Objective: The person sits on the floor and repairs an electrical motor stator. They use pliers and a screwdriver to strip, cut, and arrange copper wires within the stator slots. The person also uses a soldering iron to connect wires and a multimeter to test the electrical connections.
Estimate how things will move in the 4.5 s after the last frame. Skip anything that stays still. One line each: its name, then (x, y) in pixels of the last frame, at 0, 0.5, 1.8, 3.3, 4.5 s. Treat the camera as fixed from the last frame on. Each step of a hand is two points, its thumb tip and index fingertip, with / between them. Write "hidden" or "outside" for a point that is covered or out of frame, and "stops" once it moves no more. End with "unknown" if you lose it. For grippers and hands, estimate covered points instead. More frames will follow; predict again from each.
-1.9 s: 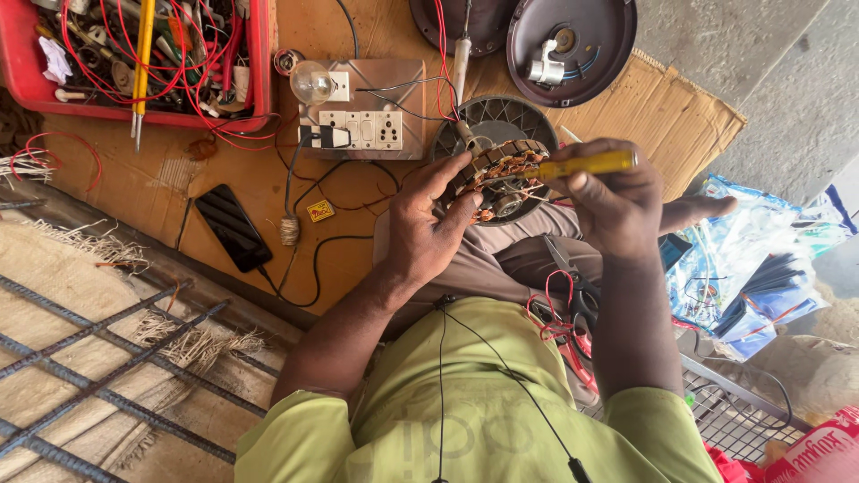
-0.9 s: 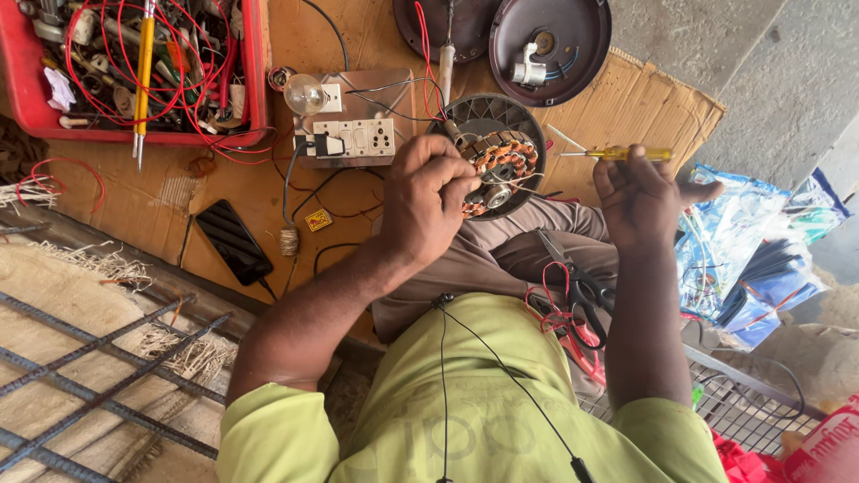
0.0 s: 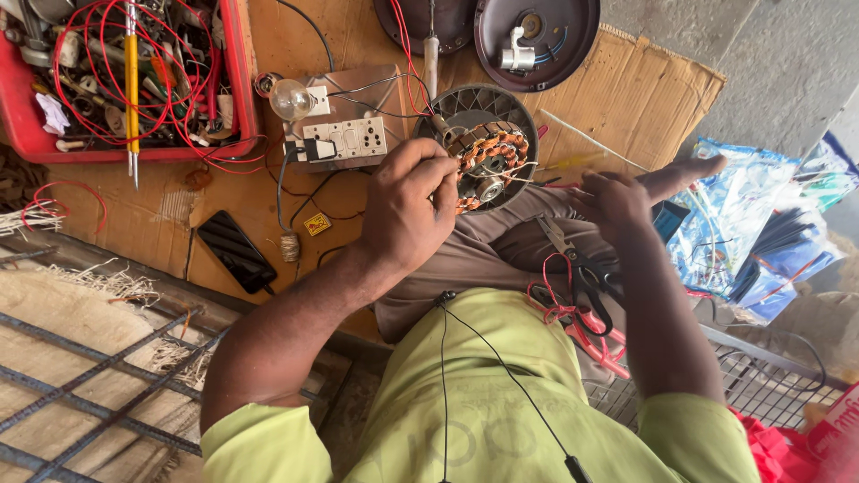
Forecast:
copper-wound motor stator: (486, 161) (514, 162) (485, 205) (530, 205) (520, 202)
black-handled scissors: (577, 266) (594, 270) outside (598, 296) (540, 272)
left hand: (454, 170)/(455, 164) (462, 176)/(462, 169) (439, 220)/(422, 206) (498, 203)/(521, 164) (483, 193)/(485, 199)
right hand: (592, 177)/(587, 176) (607, 305)/(612, 293) (817, 297)/outside (591, 338)/(566, 323) (542, 314)/(526, 306)

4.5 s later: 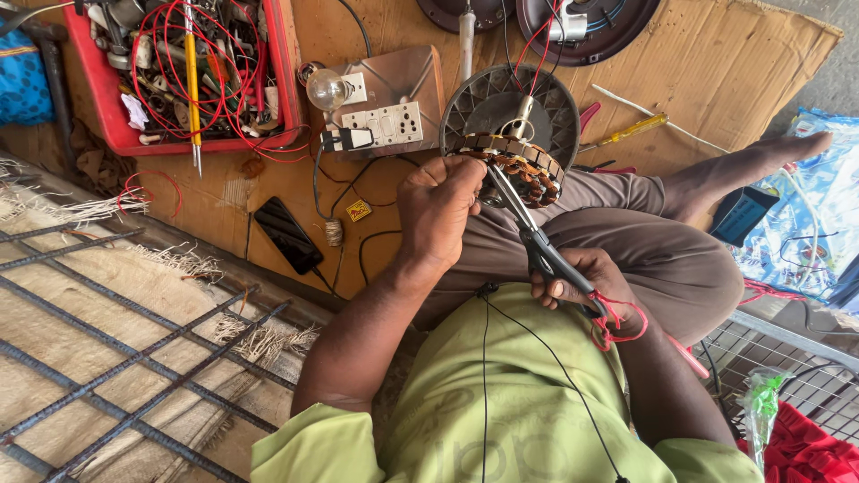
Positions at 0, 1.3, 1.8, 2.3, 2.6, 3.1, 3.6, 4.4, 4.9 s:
copper-wound motor stator: (510, 170) (503, 169) (502, 176) (502, 176) (502, 176) (522, 174) (521, 174) (524, 183) (510, 232)
black-handled scissors: (540, 244) (531, 232) (527, 237) (750, 204) (784, 199) (777, 187) (772, 190) (721, 203) (684, 175)
left hand: (479, 165)/(482, 171) (472, 175)/(466, 172) (452, 188)/(453, 185) (394, 180)/(397, 179) (415, 166)/(414, 156) (507, 164)/(514, 130) (516, 164)/(520, 135) (512, 189)/(520, 144) (490, 253)/(492, 233)
right hand: (552, 289)/(539, 282) (541, 275)/(531, 264) (534, 283)/(526, 272) (735, 267)/(703, 255) (762, 238)/(746, 225) (747, 223)/(732, 220) (742, 225)/(728, 223) (716, 220)/(702, 231) (677, 204)/(690, 199)

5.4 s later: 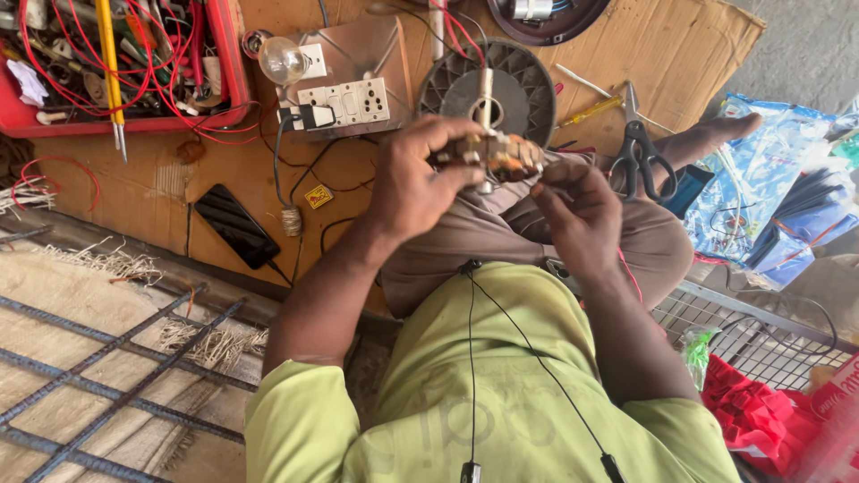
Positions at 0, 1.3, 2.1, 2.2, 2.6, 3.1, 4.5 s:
copper-wound motor stator: (489, 156) (469, 143) (480, 142) (479, 140) (472, 136) stops
left hand: (477, 175)/(477, 132) (453, 205)/(464, 202) (494, 262)/(497, 251) (472, 224)/(476, 213) (465, 175)/(475, 175) (490, 203)/(497, 185) (410, 185)/(425, 199)
right hand: (535, 186)/(548, 169) (493, 250)/(491, 237) (511, 196)/(505, 197) (499, 203)/(493, 202) (517, 190)/(515, 181) (517, 230)/(512, 222) (556, 175)/(531, 199)

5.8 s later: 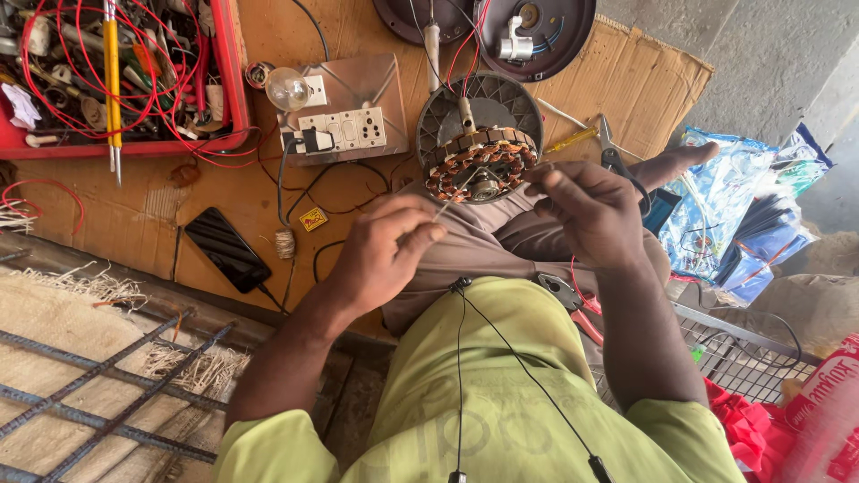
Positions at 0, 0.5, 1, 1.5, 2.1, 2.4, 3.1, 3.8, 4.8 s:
copper-wound motor stator: (481, 165) (483, 169) (482, 162) (474, 207) (500, 149) (501, 140) (491, 122) stops
left hand: (440, 231)/(433, 225) (431, 129)/(440, 156) (453, 183)/(453, 198) (462, 257)/(445, 263) (469, 140)/(467, 159) (453, 105)/(457, 124) (476, 136)/(474, 138) (474, 146)/(480, 146) (460, 149)/(471, 148)
right hand: (558, 177)/(543, 176) (606, 119)/(581, 128) (579, 163)/(560, 178) (522, 241)/(513, 249) (601, 136)/(588, 149) (610, 114)/(596, 129) (521, 143)/(512, 148) (508, 161)/(509, 170) (503, 154)/(516, 166)

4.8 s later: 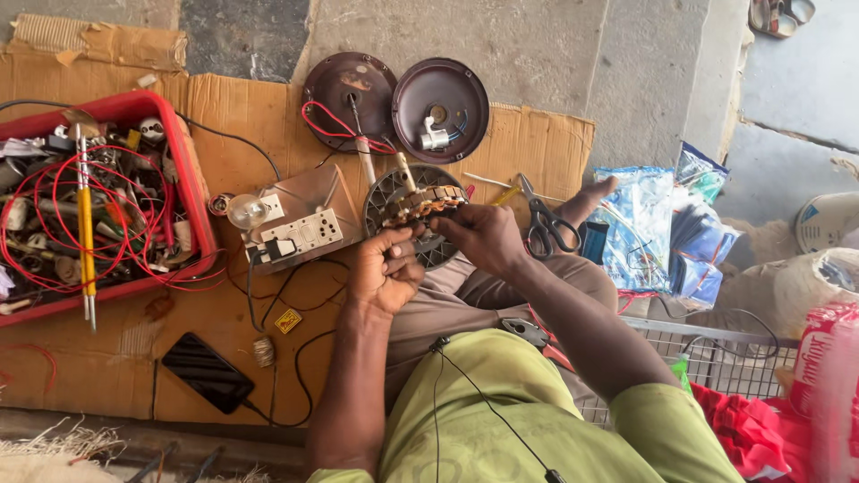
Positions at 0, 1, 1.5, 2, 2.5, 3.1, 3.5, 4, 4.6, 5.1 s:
copper-wound motor stator: (424, 208) (420, 214) (418, 220) (422, 207) (405, 212) (414, 214) (407, 233) (405, 219) (397, 219) (397, 221)
left hand: (404, 233)/(414, 231) (403, 213)/(413, 212) (406, 222)/(415, 222) (406, 216)/(417, 213) (404, 219)/(397, 228) (399, 226)/(400, 222) (403, 233)/(403, 235) (399, 231)/(399, 230) (395, 235)/(397, 234) (396, 238)/(398, 235)
right hand: (439, 228)/(455, 235) (437, 235)/(439, 260) (440, 239)/(448, 256) (427, 252)/(434, 257) (404, 219)/(408, 210) (454, 143)/(449, 146) (502, 161)/(494, 161) (424, 225)/(402, 209) (411, 230)/(393, 217) (412, 239)/(397, 228)

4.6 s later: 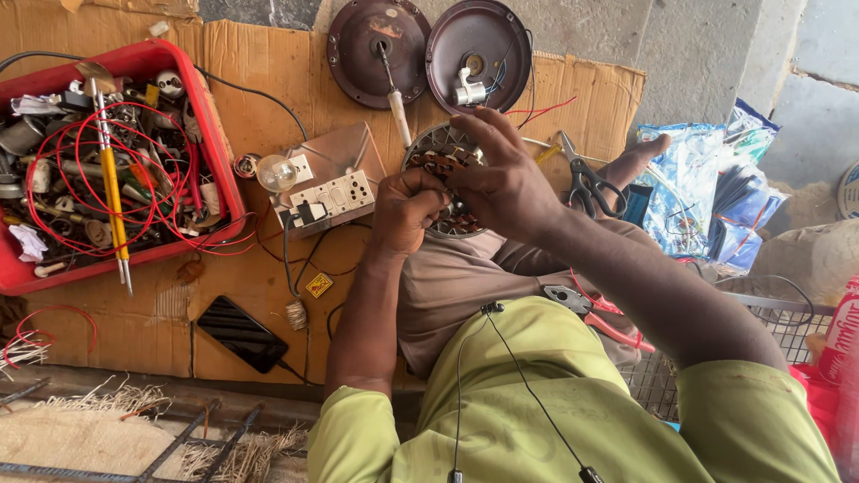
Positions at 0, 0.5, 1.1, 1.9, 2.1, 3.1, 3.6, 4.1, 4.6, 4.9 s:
right hand: (466, 194)/(448, 180) (463, 204)/(448, 192) (469, 203)/(452, 192) (464, 206)/(440, 192) (456, 214)/(448, 201) (466, 227)/(467, 199) (485, 211)/(476, 204) (461, 198)/(465, 186) (521, 262)/(519, 273) (531, 191)/(507, 216)

